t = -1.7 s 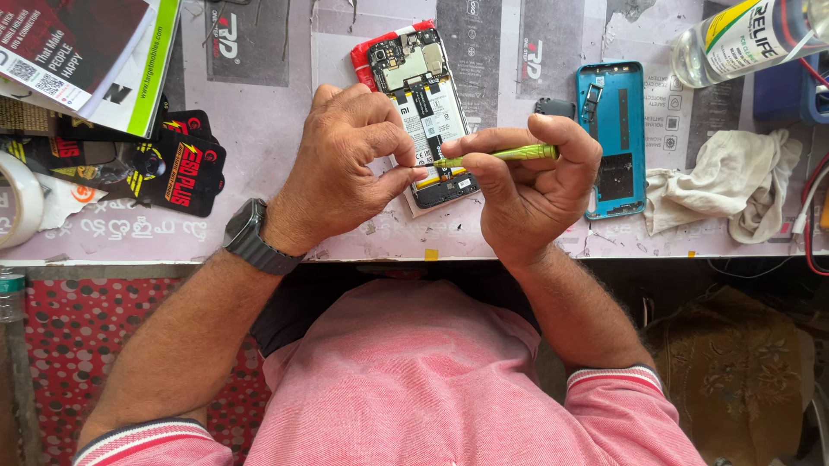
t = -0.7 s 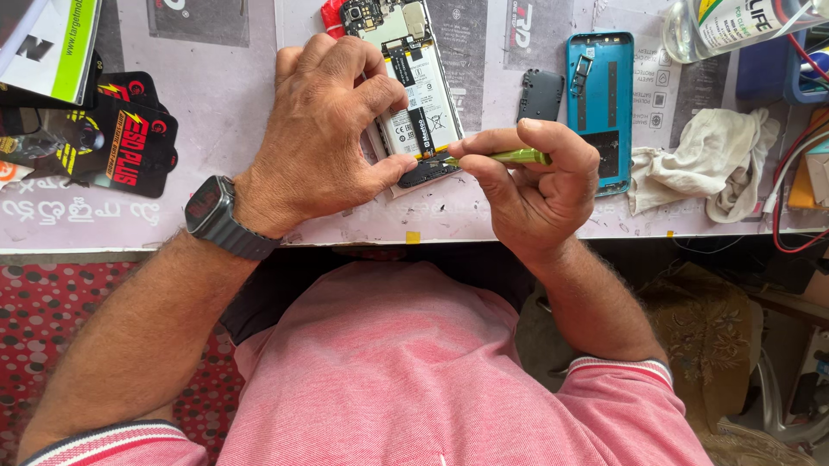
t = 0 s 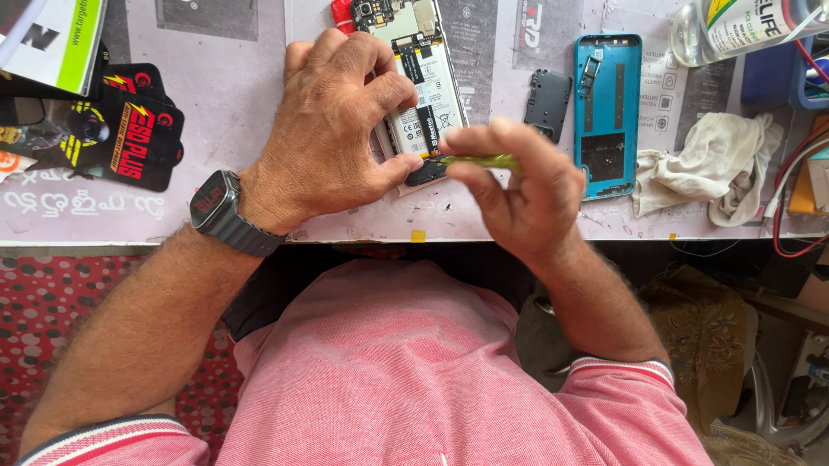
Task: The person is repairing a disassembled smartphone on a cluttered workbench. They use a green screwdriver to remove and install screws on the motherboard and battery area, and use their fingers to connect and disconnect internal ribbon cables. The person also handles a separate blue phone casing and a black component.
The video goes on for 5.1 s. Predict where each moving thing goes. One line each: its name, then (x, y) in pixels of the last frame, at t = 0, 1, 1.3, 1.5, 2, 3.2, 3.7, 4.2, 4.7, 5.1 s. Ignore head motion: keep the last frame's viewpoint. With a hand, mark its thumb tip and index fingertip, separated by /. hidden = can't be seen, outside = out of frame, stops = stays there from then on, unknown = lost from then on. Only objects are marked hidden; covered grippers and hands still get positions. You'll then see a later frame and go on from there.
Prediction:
left hand: (417, 159)/(408, 106) (410, 144)/(400, 87) (421, 150)/(411, 89) (428, 151)/(415, 98) (415, 153)/(410, 100) (407, 121)/(394, 68) (390, 125)/(316, 23) (403, 199)/(365, 85) (339, 108)/(313, 120) (339, 106)/(312, 118)
right hand: (452, 168)/(490, 122) (430, 161)/(433, 131) (437, 157)/(434, 129) (430, 173)/(428, 149) (439, 166)/(434, 138) (439, 172)/(448, 147) (434, 160)/(437, 128) (439, 166)/(449, 136) stops

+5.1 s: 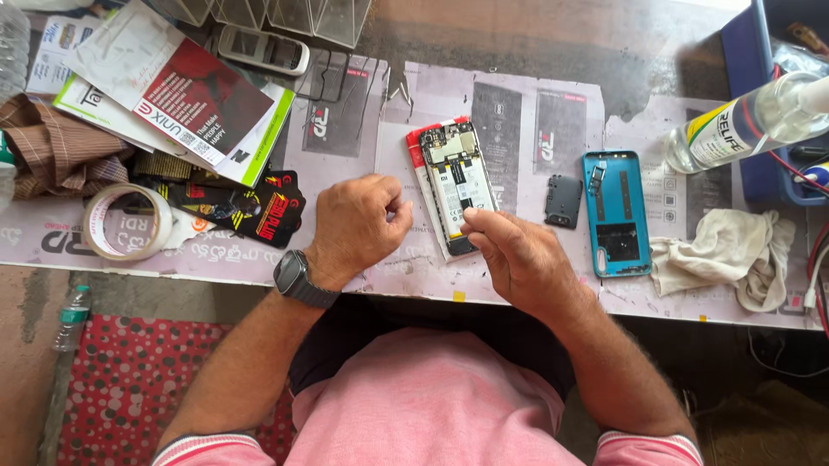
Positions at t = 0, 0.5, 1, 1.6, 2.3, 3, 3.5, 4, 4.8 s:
green screwdriver: hidden hidden hidden (694, 212) (683, 226) (631, 224) (595, 217) (589, 217) (567, 221)
left hand: (406, 199)/(389, 206) (442, 232)/(450, 200) (438, 236)/(452, 209) (442, 241)/(458, 212) (435, 236)/(451, 210) (518, 245)/(520, 229) (518, 246)/(518, 231) (514, 245)/(516, 239) (501, 242)/(497, 220)
right hand: (471, 236)/(472, 211) (472, 240)/(464, 216) (463, 245)/(478, 217) (678, 205)/(728, 182) (666, 220)/(706, 197) (624, 221)/(671, 191) (591, 214)/(634, 176) (585, 215)/(625, 172) (554, 221)/(597, 189)

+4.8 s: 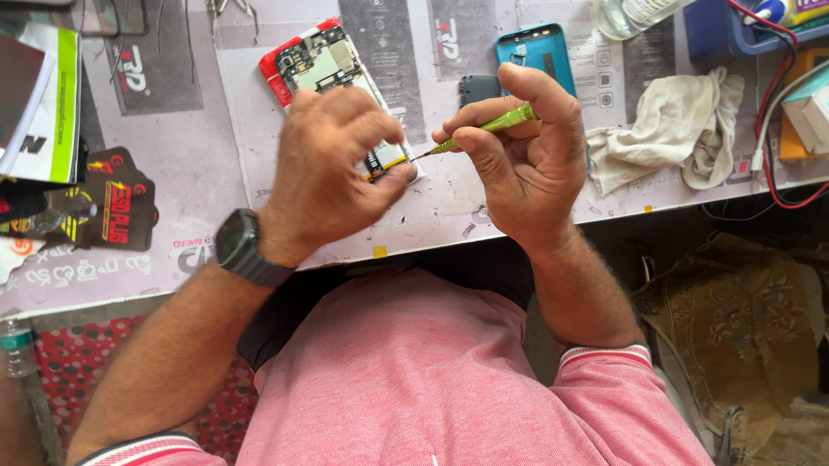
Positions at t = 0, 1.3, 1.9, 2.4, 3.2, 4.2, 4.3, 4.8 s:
green screwdriver: (481, 132) (414, 159) (398, 170) hidden hidden hidden hidden (641, 69)
left hand: (411, 170)/(396, 145) (354, 188)/(334, 140) (354, 188)/(337, 141) (356, 190)/(338, 144) (356, 189)/(337, 142) (365, 183)/(351, 130) (363, 181)/(349, 125) (350, 189)/(343, 130)
right hand: (464, 134)/(512, 77) (403, 169)/(419, 117) (388, 194)/(391, 138) (391, 185)/(373, 164) (386, 180)/(357, 156) (399, 178)/(379, 151) (405, 178)/(382, 155) (629, 63)/(700, 4)

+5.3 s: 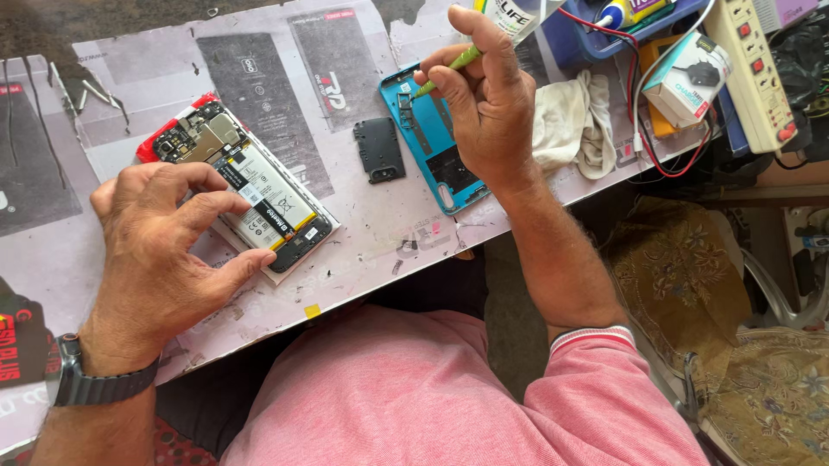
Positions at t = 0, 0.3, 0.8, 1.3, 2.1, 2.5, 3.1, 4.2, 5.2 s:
green screwdriver: (448, 71) (434, 64) (411, 89) (281, 157) (279, 170) (279, 172) (273, 190) (337, 214) (329, 228)
left hand: (267, 263)/(244, 208) (272, 261)/(247, 208) (248, 231)/(226, 215) (255, 231)/(231, 214) (253, 228)/(232, 230) (252, 227)/(231, 228) (252, 226)/(232, 232) (279, 253)/(277, 236) (279, 252)/(278, 233)
right hand: (437, 70)/(456, 16) (422, 61)/(436, 10) (403, 89)/(429, 24) (278, 160)/(286, 86) (274, 171)/(281, 104) (274, 171)/(281, 105) (271, 192)/(277, 135) (335, 218)/(328, 174) (325, 232)/(317, 186)

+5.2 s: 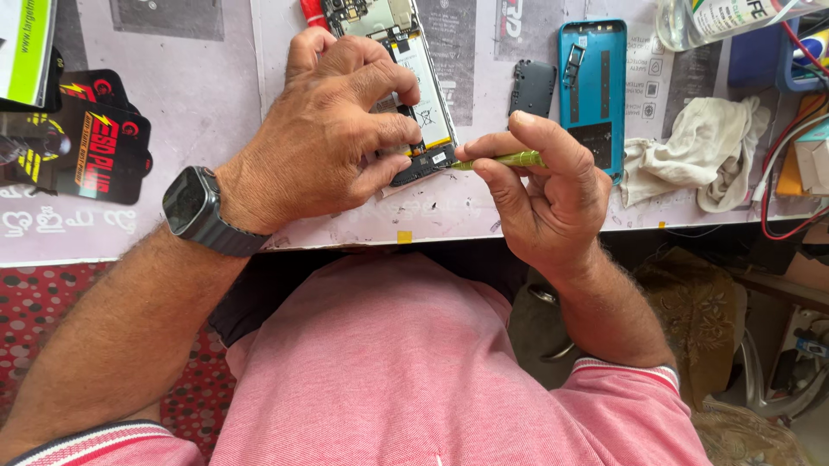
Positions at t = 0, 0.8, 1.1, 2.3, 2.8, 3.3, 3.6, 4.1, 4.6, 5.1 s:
green screwdriver: (497, 162) (460, 171) hidden hidden (688, 52) (665, 50) (685, 53) (500, 71) (498, 68) (487, 67)
left hand: (406, 162)/(415, 142) (405, 168)/(416, 143) (404, 170)/(416, 146) (412, 163)/(427, 138) (408, 163)/(423, 136) (410, 163)/(425, 137) (414, 153)/(429, 120) (413, 123)/(404, 93) (412, 115)/(401, 106) (409, 113)/(386, 111)
right hand: (481, 164)/(522, 113) (449, 188)/(473, 148) (453, 182)/(468, 148) (463, 177)/(462, 149) (668, 42)/outside (659, 36)/outside (679, 45)/outside (499, 67)/outside (488, 67)/outside (476, 66)/outside

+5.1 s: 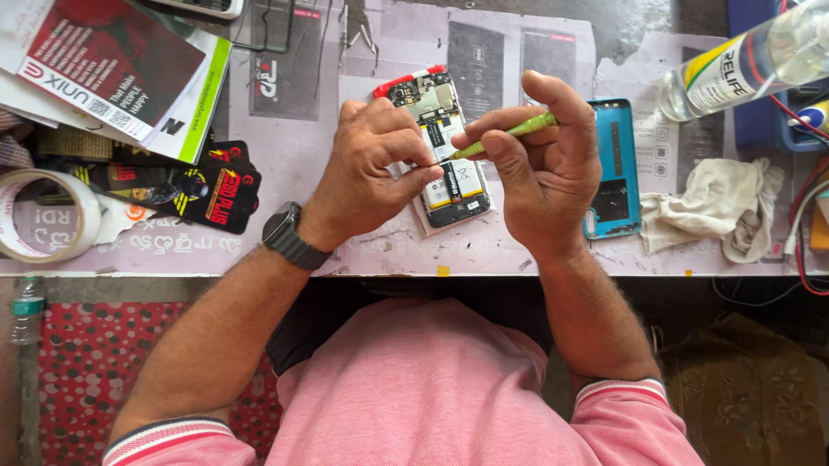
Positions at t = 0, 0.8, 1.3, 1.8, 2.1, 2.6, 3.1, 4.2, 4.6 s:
green screwdriver: (499, 138) (515, 150) (508, 211) (498, 205) (494, 207) (479, 209) (462, 210) hidden hidden
left hand: (442, 174)/(425, 172) (437, 187)/(426, 156) (430, 200)/(428, 160) (432, 203)/(426, 159) (429, 202)/(426, 160) (430, 205)/(425, 162) (429, 208)/(425, 163) (429, 204)/(428, 160) (437, 201)/(439, 151)
right hand: (491, 138)/(529, 85) (505, 155)/(549, 105) (501, 218)/(530, 175) (492, 211)/(515, 170) (486, 213)/(509, 170) (447, 234)/(455, 204) (455, 223)/(465, 185) (454, 226)/(459, 197) (470, 224)/(455, 200)

